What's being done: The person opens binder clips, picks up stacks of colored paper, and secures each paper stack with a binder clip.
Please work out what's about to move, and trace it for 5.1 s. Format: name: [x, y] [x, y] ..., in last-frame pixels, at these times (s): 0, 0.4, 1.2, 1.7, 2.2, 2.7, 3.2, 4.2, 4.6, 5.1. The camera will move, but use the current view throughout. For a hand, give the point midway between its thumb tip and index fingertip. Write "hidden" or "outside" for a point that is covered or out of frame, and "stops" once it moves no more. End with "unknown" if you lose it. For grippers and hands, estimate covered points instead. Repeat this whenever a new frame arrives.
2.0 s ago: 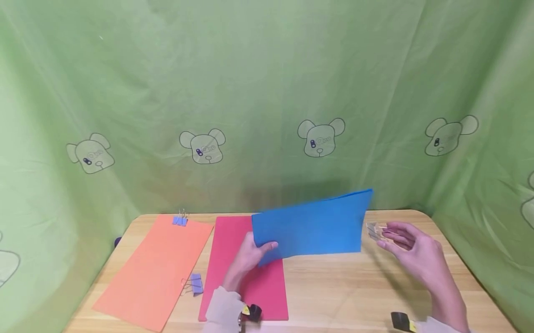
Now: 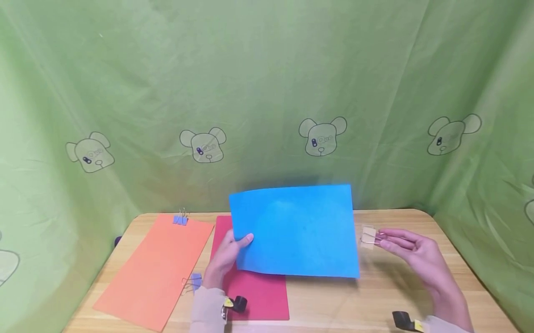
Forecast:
blue paper stack: [295, 231] [297, 234] [297, 237] [298, 238] [301, 239] [304, 240] [311, 237] [329, 269] stops
beige binder clip: [369, 236] [365, 240] [366, 242] [364, 243] [358, 243] [360, 240] [367, 233] [377, 240] [375, 241] [355, 228]
left hand: [266, 229] [267, 229] [267, 229] [268, 230] [270, 231] [273, 232] [279, 237] [290, 257] [292, 256] [298, 260]
right hand: [391, 236] [388, 237] [388, 240] [387, 240] [381, 239] [383, 237] [391, 229] [396, 225] stops

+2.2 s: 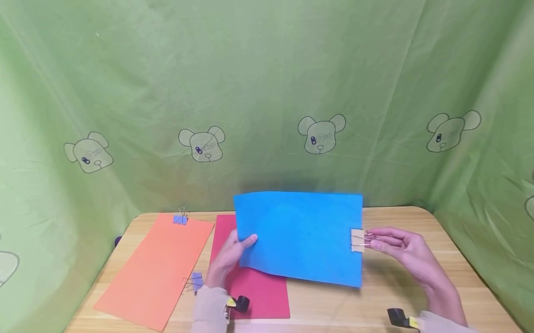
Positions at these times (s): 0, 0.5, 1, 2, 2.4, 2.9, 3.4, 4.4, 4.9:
blue paper stack: [300, 237] [304, 238] [311, 235] [330, 267] [330, 268] [332, 266] [338, 271] [347, 274] [347, 274]
beige binder clip: [358, 240] [360, 238] [367, 231] [377, 237] [376, 238] [355, 226] [344, 217] [337, 220] [337, 220]
left hand: [270, 230] [273, 231] [279, 235] [290, 255] [292, 254] [298, 258] [319, 273] [308, 284] [287, 307]
right hand: [381, 236] [383, 234] [391, 226] [396, 222] [397, 223] [396, 219] [346, 222] [292, 234] [253, 252]

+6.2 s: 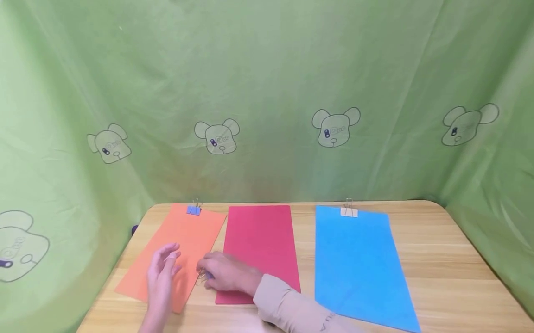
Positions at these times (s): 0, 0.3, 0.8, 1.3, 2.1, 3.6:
purple binder clip: [208, 275] [207, 277] [214, 278] [237, 273] [275, 254] [320, 237]
left hand: [189, 246] [193, 241] [202, 251] [219, 250] [245, 231] [253, 216]
right hand: [216, 276] [217, 282] [224, 283] [238, 273] [277, 252] [327, 230]

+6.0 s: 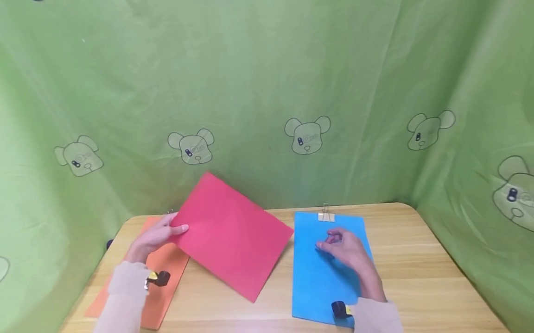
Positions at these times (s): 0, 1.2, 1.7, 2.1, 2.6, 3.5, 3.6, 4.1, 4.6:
red paper stack: [231, 235] [231, 215] [237, 221] [243, 243] [245, 256] [231, 223] [230, 219] [234, 219] [231, 229]
left hand: [206, 220] [210, 225] [212, 229] [215, 240] [219, 243] [206, 223] [206, 222] [215, 233] [215, 230]

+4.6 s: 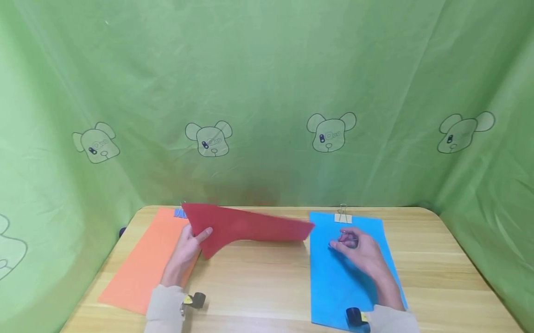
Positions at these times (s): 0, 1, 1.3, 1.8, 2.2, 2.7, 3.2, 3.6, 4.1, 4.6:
red paper stack: [246, 226] [248, 220] [250, 218] [252, 216] [252, 213] [253, 217] [254, 222] [256, 222] [252, 219] [251, 219]
purple binder clip: [336, 245] [336, 246] [335, 246] [335, 246] [334, 247] [335, 248] [334, 246] [332, 245] [340, 255] [339, 260]
right hand: [348, 235] [348, 235] [347, 236] [347, 236] [346, 238] [348, 240] [347, 239] [347, 237] [352, 237] [352, 247]

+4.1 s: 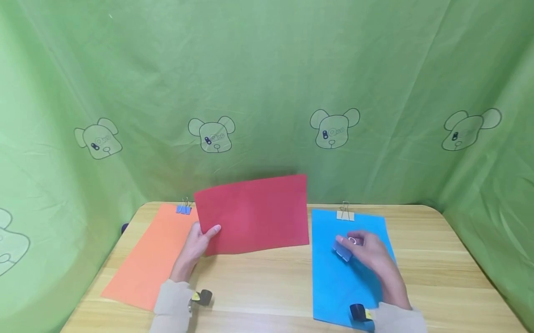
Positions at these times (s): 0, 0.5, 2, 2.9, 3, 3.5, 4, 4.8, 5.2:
red paper stack: [255, 216] [253, 216] [262, 226] [269, 231] [269, 231] [271, 232] [272, 232] [277, 247] [277, 253]
purple binder clip: [343, 252] [342, 257] [335, 230] [334, 229] [334, 229] [329, 229] [327, 228] [329, 229] [325, 231]
left hand: [234, 224] [234, 224] [237, 229] [242, 231] [242, 231] [243, 231] [243, 232] [247, 235] [241, 238]
right hand: [355, 234] [354, 244] [358, 224] [356, 223] [355, 222] [352, 222] [348, 221] [351, 220] [345, 220]

